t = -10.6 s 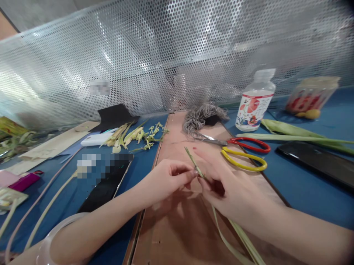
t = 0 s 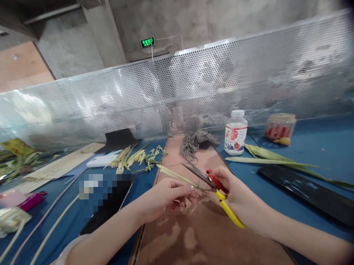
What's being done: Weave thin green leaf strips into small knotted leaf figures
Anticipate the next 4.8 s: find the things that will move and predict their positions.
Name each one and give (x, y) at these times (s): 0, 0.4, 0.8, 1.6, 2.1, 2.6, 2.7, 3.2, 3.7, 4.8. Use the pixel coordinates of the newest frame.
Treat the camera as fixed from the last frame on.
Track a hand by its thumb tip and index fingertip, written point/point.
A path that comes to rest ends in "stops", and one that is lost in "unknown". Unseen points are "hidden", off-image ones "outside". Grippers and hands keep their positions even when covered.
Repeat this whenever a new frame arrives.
scissors with red and yellow handles: (216, 188) (215, 188) (216, 182) (218, 180) (220, 198) (220, 191) (220, 191) stops
knotted thin green leaf strip: (188, 183) (187, 183) (190, 183) (193, 185) (173, 161) (171, 160) (172, 160) (175, 163) (179, 167) (182, 169)
left hand: (194, 188)/(200, 199) (196, 189)/(199, 200) (196, 194)/(194, 195) (193, 191)/(189, 192) (175, 166)/(173, 169) (174, 166)/(172, 169) (174, 167)/(172, 170) (177, 172)/(175, 175) (184, 177)/(186, 178) (189, 182)/(189, 182)
right hand: (203, 192)/(211, 183) (201, 198)/(209, 184) (202, 193)/(211, 184) (203, 189)/(214, 183) (211, 208)/(220, 206) (218, 196)/(226, 192) (217, 197)/(226, 193) (216, 196)/(223, 193) (214, 198)/(222, 196) (213, 200)/(224, 197)

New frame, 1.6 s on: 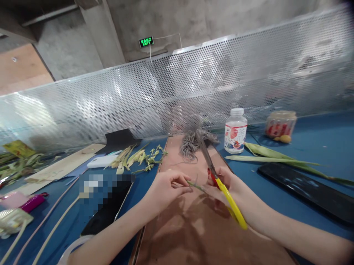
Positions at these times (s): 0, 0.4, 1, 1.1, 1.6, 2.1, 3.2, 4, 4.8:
scissors with red and yellow handles: (217, 179) (219, 197) (220, 190) stops
knotted thin green leaf strip: (192, 185) (173, 161) (170, 159) (171, 160) (174, 163) (178, 166) stops
left hand: (193, 190)/(189, 191) (175, 166)/(172, 169) (173, 165)/(171, 169) (173, 166)/(172, 170) (176, 172)/(174, 175) (183, 177)/(185, 177) (188, 182)/(188, 182) stops
right hand: (201, 189)/(213, 182) (210, 208)/(220, 205) (218, 195)/(226, 191) (217, 196)/(225, 192) (216, 195)/(222, 192) (214, 197)/(222, 195) (213, 200)/(223, 196) stops

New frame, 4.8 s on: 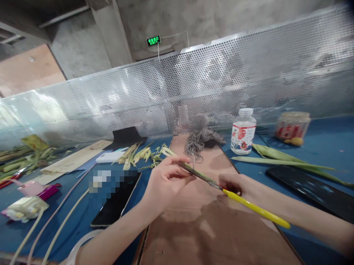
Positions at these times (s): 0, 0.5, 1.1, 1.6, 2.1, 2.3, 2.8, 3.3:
scissors with red and yellow handles: (224, 191) (223, 191) (229, 193) (229, 172) (232, 197) (230, 195) (231, 186) (228, 190)
knotted thin green leaf strip: (186, 166) (187, 163) (177, 159) (202, 181) (198, 204) (194, 193) (202, 164) (199, 165)
left hand: (194, 178)/(194, 179) (193, 177)/(191, 179) (182, 171)/(181, 172) (210, 235)/(188, 211) (197, 200)/(197, 197) (194, 186)/(195, 177) (194, 185)/(204, 176) (193, 174)/(198, 178)
right hand: (219, 200)/(231, 196) (219, 198)/(232, 195) (219, 201)/(230, 196) (215, 179)/(219, 174) (217, 202)/(216, 193) (213, 197)/(217, 190) (238, 186)/(230, 174) (241, 192)/(230, 181)

